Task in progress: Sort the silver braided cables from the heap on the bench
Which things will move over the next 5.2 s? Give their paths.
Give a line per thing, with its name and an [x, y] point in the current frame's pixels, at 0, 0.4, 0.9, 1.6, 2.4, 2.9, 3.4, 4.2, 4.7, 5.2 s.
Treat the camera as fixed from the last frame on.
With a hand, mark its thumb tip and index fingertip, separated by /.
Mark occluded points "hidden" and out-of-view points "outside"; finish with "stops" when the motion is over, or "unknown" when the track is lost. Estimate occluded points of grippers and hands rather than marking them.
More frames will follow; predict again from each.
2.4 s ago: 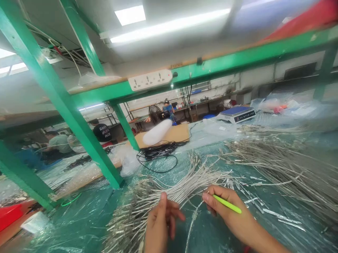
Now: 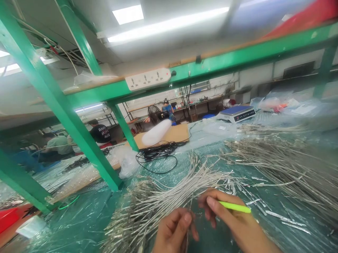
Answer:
neon green craft knife: [233, 207] [232, 199] [230, 213] [231, 205] [228, 206] [227, 206] [227, 210] [225, 208] [226, 211] [228, 212]
silver braided cable: [187, 235] [194, 223] [198, 221] [188, 210] [197, 217] [197, 218] [198, 222] [193, 220] stops
left hand: [190, 212]/[195, 221] [201, 223]/[198, 226] [195, 220]/[204, 240] [193, 215]/[192, 221] [200, 224]/[196, 224] stops
right hand: [208, 200]/[201, 210] [205, 194]/[210, 215] [206, 203]/[197, 206] [202, 203]/[206, 210] [201, 207]/[207, 216] [201, 208]/[208, 217] [199, 218]/[204, 221] [200, 216]/[207, 220] [198, 215]/[205, 220] [204, 216]/[208, 220]

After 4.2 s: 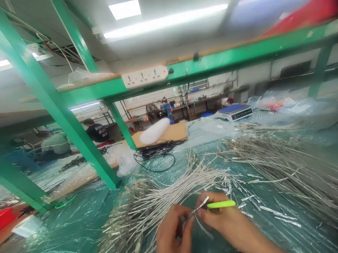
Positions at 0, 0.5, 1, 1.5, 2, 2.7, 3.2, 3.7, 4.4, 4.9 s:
neon green craft knife: [220, 204] [221, 207] [222, 208] [234, 213] [234, 228] [231, 231] [225, 238] [230, 230] [233, 231] [229, 236]
silver braided cable: [189, 216] [189, 217] [190, 217] [182, 206] [186, 210] [187, 211] [186, 210] [186, 209] [187, 210] [189, 212]
right hand: [196, 212]/[202, 217] [194, 211]/[200, 217] [200, 212]/[204, 217] [207, 205]/[209, 219] [206, 217]/[199, 224] [205, 218]/[200, 225] [205, 221]/[197, 229] [204, 217]/[199, 224] [205, 218]/[201, 226] [204, 221]/[202, 231]

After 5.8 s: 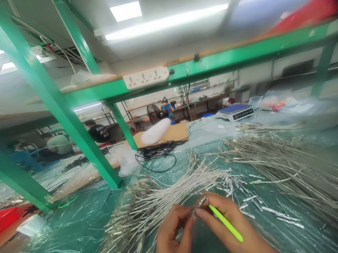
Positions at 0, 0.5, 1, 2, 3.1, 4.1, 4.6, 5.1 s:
neon green craft knife: [225, 222] [224, 221] [227, 227] [222, 211] [216, 220] [199, 197] [204, 197] [225, 186]
silver braided cable: [192, 215] [193, 213] [196, 225] [193, 217] [192, 214] [170, 81] outside hidden
left hand: [195, 218]/[197, 217] [195, 219]/[196, 219] [199, 235]/outside [197, 220]/[195, 223] [192, 216]/[195, 219] [171, 57]/[169, 58] outside [228, 169]/[232, 160]
right hand: [199, 211]/[202, 225] [200, 210]/[202, 221] [201, 221]/[202, 231] [200, 210]/[201, 216] [197, 219]/[197, 218] [191, 199]/[192, 198] [197, 191]/[197, 190] [212, 172]/[212, 169]

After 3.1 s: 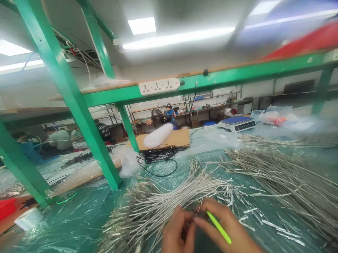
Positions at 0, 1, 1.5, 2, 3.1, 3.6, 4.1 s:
neon green craft knife: [218, 226] [200, 204] [205, 204] [226, 195] [234, 194] [231, 195] [226, 200]
silver braided cable: [193, 219] [187, 94] outside hidden hidden hidden hidden
silver braided cable: hidden hidden hidden hidden [179, 187] [170, 175] [112, 129]
left hand: [193, 221]/[196, 225] [190, 75]/[188, 75] outside [231, 178]/[235, 170] [179, 194]/[178, 191] [172, 177]/[170, 174] [124, 132]/[120, 130]
right hand: [199, 223]/[198, 223] [192, 206]/[193, 204] [198, 197]/[199, 197] [215, 180]/[214, 177] [219, 185]/[222, 190] [217, 185]/[218, 192] [214, 188]/[214, 194]

